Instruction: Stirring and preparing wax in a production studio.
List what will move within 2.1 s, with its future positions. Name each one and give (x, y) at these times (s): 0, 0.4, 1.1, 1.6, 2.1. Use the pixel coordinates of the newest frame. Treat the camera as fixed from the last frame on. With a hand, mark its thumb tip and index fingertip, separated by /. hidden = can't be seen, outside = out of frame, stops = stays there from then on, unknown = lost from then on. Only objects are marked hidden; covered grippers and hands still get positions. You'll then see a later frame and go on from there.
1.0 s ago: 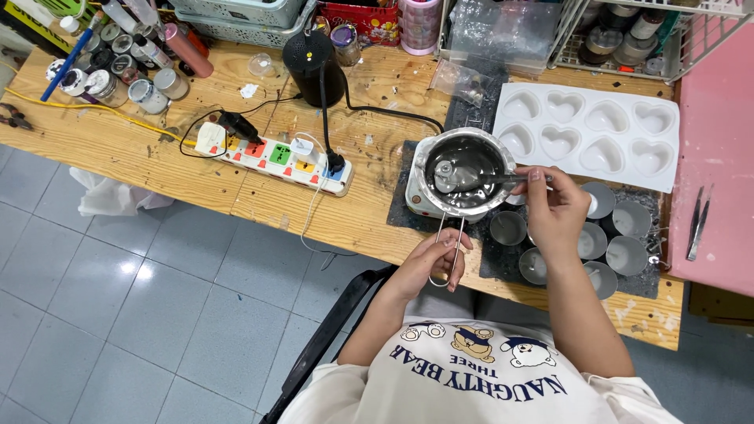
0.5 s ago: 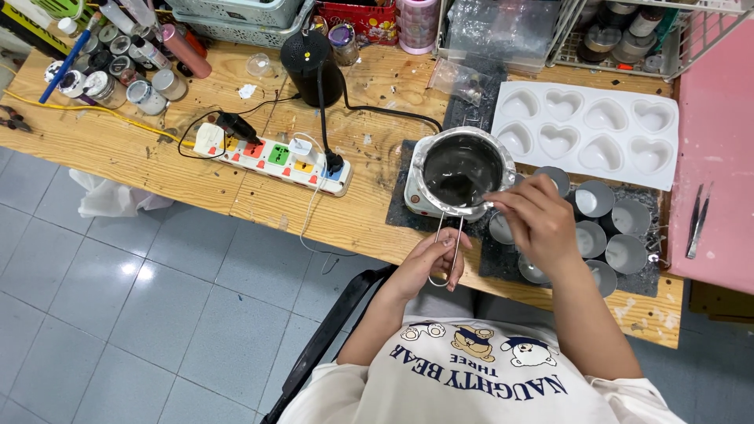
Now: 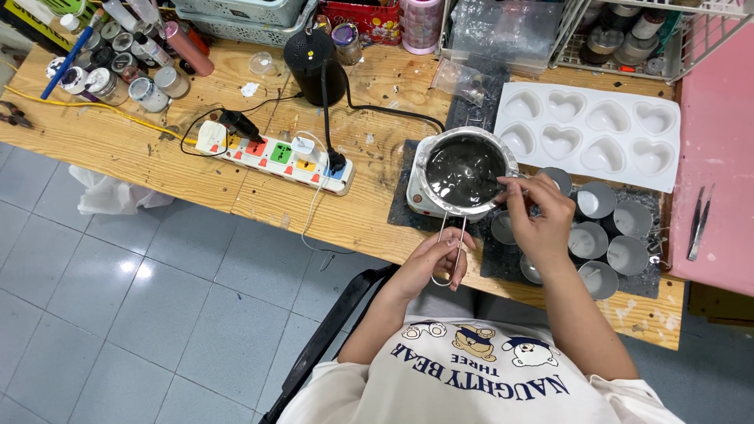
right hand: (508, 185)/(501, 179) (537, 175)/(524, 173) (523, 183)/(516, 178) (511, 176)/(500, 174) (528, 174)/(519, 168)

